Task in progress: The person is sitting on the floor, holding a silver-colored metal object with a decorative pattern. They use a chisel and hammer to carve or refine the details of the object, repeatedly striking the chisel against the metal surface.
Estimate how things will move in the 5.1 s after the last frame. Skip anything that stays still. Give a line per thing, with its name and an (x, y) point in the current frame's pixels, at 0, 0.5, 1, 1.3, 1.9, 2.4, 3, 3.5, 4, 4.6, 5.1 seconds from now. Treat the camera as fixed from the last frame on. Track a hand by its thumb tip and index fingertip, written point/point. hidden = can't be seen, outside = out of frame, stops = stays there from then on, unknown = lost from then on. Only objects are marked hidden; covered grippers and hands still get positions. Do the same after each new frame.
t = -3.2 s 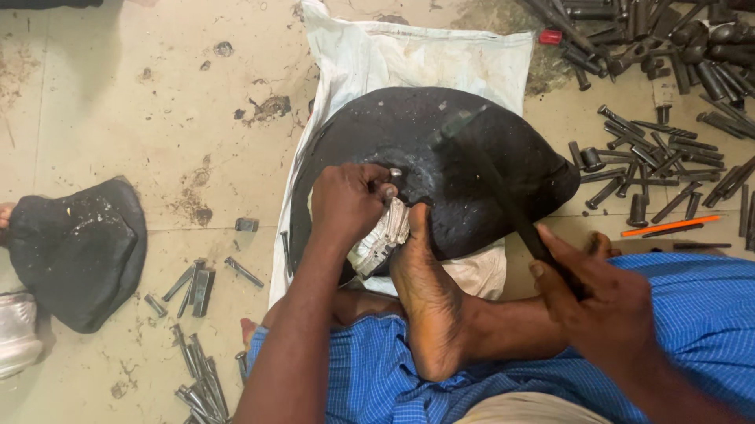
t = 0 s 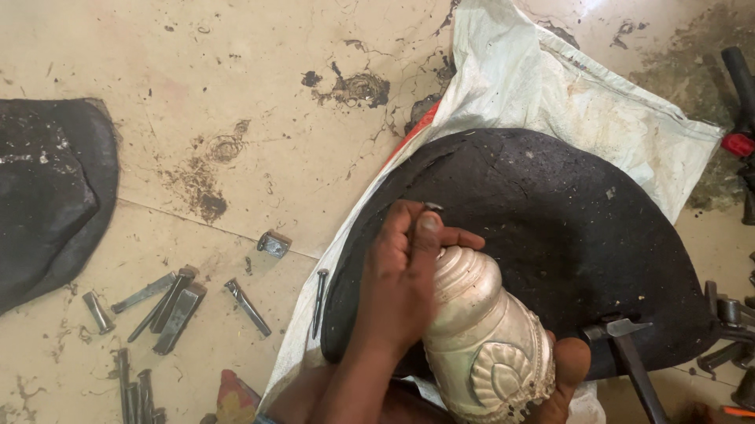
embossed silver ornament: (486, 339) (467, 316) (474, 311) (481, 308) (513, 297) (508, 284) (486, 271) (486, 271) (486, 271) (561, 346) (670, 423)
dark-handled hammer: hidden hidden (617, 347) (640, 364) (649, 395) (651, 395) (577, 313) (621, 348) (633, 386) (588, 356) (578, 356)
slim steel chisel: (432, 208) (393, 182) (428, 189) (430, 182) (441, 169) (441, 156) hidden hidden hidden hidden hidden
thick square steel punch: (178, 319) (178, 319) (178, 319) (178, 319) (178, 319) (178, 319) (178, 319) (178, 319) (163, 306) (488, 234) (495, 240)
left hand: (429, 209)/(439, 226) (392, 187)/(405, 192) (424, 192)/(438, 203) (431, 184)/(441, 199) (455, 174)/(448, 187) (459, 164)/(442, 149) (125, 412)/(108, 411) (147, 400)/(122, 400) (188, 288)/(164, 280) (497, 252)/(500, 201) (487, 255)/(497, 232)

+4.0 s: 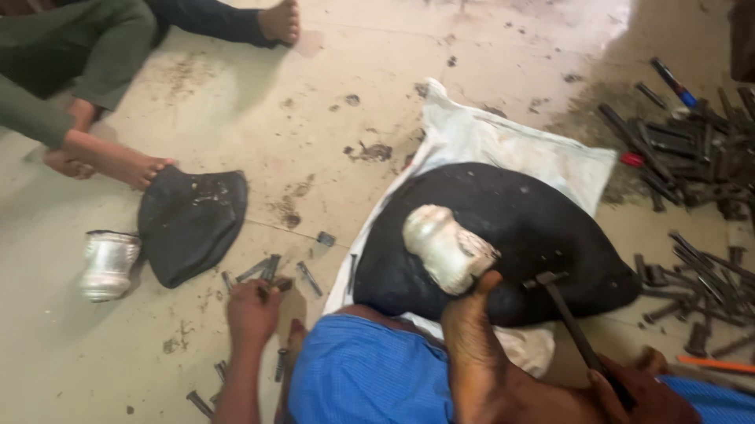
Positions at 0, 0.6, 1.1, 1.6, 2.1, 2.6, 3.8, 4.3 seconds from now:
embossed silver ornament: (448, 249) (470, 259) (495, 259) (531, 250) stops
dark-handled hammer: (578, 336) (565, 338) (560, 341) (581, 342) (560, 238) hidden (548, 16) (547, 228)
thick square steel punch: (267, 286) (437, 215) (445, 220) (443, 214) (452, 206) (446, 213) (438, 229) (438, 234)
left hand: (279, 282)/(266, 278) (448, 230)/(443, 201) (445, 235)/(448, 221) (443, 232)/(449, 217) (449, 221)/(442, 213) (449, 227)/(437, 212) (448, 236)/(436, 227) (451, 237)/(433, 230)
right hand: (556, 340)/(585, 310) (577, 379)/(587, 359) (572, 391)/(580, 353) (591, 367)/(585, 340) (605, 298)/(597, 258) (632, 250)/(623, 220) (657, 278)/(649, 230) (598, 289)/(572, 240)

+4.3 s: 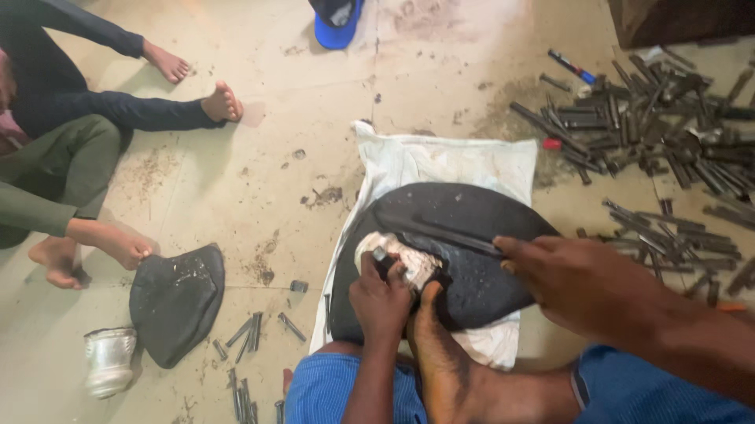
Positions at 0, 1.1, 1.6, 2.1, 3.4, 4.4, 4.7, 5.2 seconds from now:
dark-handled hammer: (454, 238) (479, 218) (464, 228) (447, 239) (449, 235) (521, 129) (480, 230) (522, 151)
left hand: (399, 260)/(382, 257) (391, 259)/(384, 245) (392, 252)/(379, 238) (398, 259)/(383, 251) (403, 274)/(383, 261) stops
right hand: (508, 280)/(477, 242) (540, 291)/(530, 239) (533, 256)/(507, 217) (507, 282)/(478, 238) (530, 288)/(519, 240) (618, 255)/(607, 213) (539, 279)/(518, 232) (589, 272)/(586, 229)

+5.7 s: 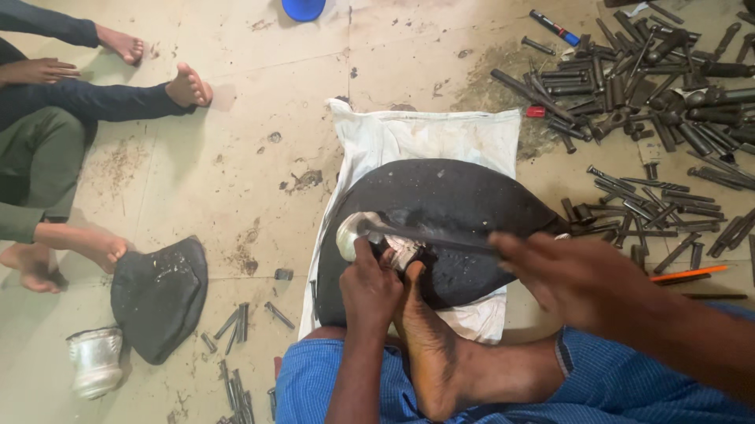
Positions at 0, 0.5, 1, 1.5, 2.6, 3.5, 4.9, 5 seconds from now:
embossed silver ornament: (383, 241) (383, 241) (383, 241) (374, 256) (351, 261) (366, 261) (386, 262) (379, 261)
dark-handled hammer: (446, 240) (512, 215) (531, 302) (545, 289) (512, 264) (504, 256) hidden hidden
thick square steel punch: (375, 244) (299, 280) (284, 321) (292, 328) stops
left hand: (388, 255)/(369, 249) (318, 271)/(315, 268) (294, 324)/(280, 323) (373, 207)/(367, 213) (340, 228)/(371, 232) (329, 230)/(369, 233) (324, 214)/(338, 207) (314, 223)/(319, 216)
right hand: (515, 275)/(494, 230) (562, 271)/(563, 249) (573, 335)/(567, 329) (585, 327)/(584, 312) (411, 296)/(415, 278) (402, 282)/(407, 266) (404, 263)/(398, 238) (383, 270)/(373, 242)

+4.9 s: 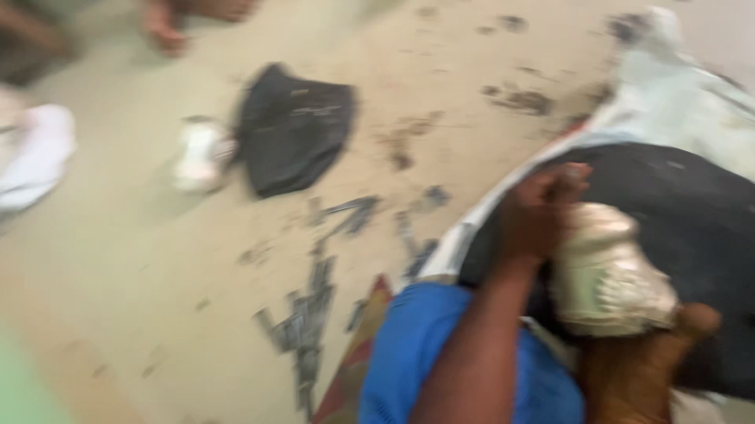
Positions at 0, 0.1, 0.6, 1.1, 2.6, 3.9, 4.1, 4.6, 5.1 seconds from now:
embossed silver ornament: (608, 271) (605, 263) (603, 253) stops
dark-handled hammer: hidden hidden outside outside outside outside (744, 362) outside outside
round-headed steel chisel: hidden hidden hidden (338, 285) (576, 283) (607, 285) (614, 288) (618, 287) (629, 291)
left hand: (578, 163)/(584, 162) (560, 165)/(557, 159) (365, 285)/(348, 282) (365, 284)/(350, 263) (598, 280)/(585, 279) (610, 286)/(605, 285) (613, 287)/(607, 285) (610, 286)/(609, 286) (622, 291)/(619, 287)
right hand: (708, 313)/(644, 252) (698, 310)/(623, 240) (694, 329)/(632, 252) outside outside outside outside outside outside

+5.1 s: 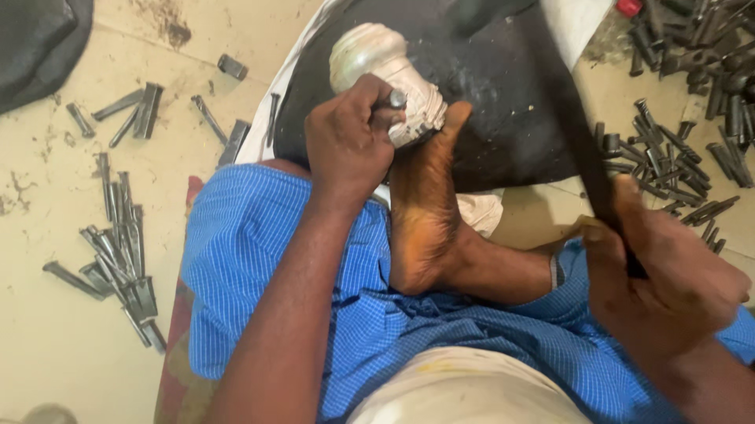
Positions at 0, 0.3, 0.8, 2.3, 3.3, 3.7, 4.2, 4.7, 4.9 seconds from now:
dark-handled hammer: (569, 106) (582, 109) (534, 128) (528, 191) (572, 102) (477, 93) (449, 106) (529, 98) (536, 170)
round-headed steel chisel: (395, 101) (399, 101) (402, 101) (389, 98) (356, 103) (363, 100) (366, 106) (350, 113) (315, 110)
left hand: (392, 104)/(386, 99) (393, 102)/(387, 95) (393, 102)/(394, 94) (371, 96)/(381, 87) (373, 106)/(368, 95) (373, 94)/(370, 97) (377, 96)/(366, 100) (365, 108)/(361, 105) (322, 111)/(314, 102)
right hand: (582, 205)/(601, 167) (582, 210)/(602, 183) (570, 224)/(579, 197) (540, 258)/(558, 229) (596, 180)/(601, 119) (566, 194)/(547, 109) (549, 201)/(504, 120) (585, 192)/(587, 125) (562, 222)/(550, 189)

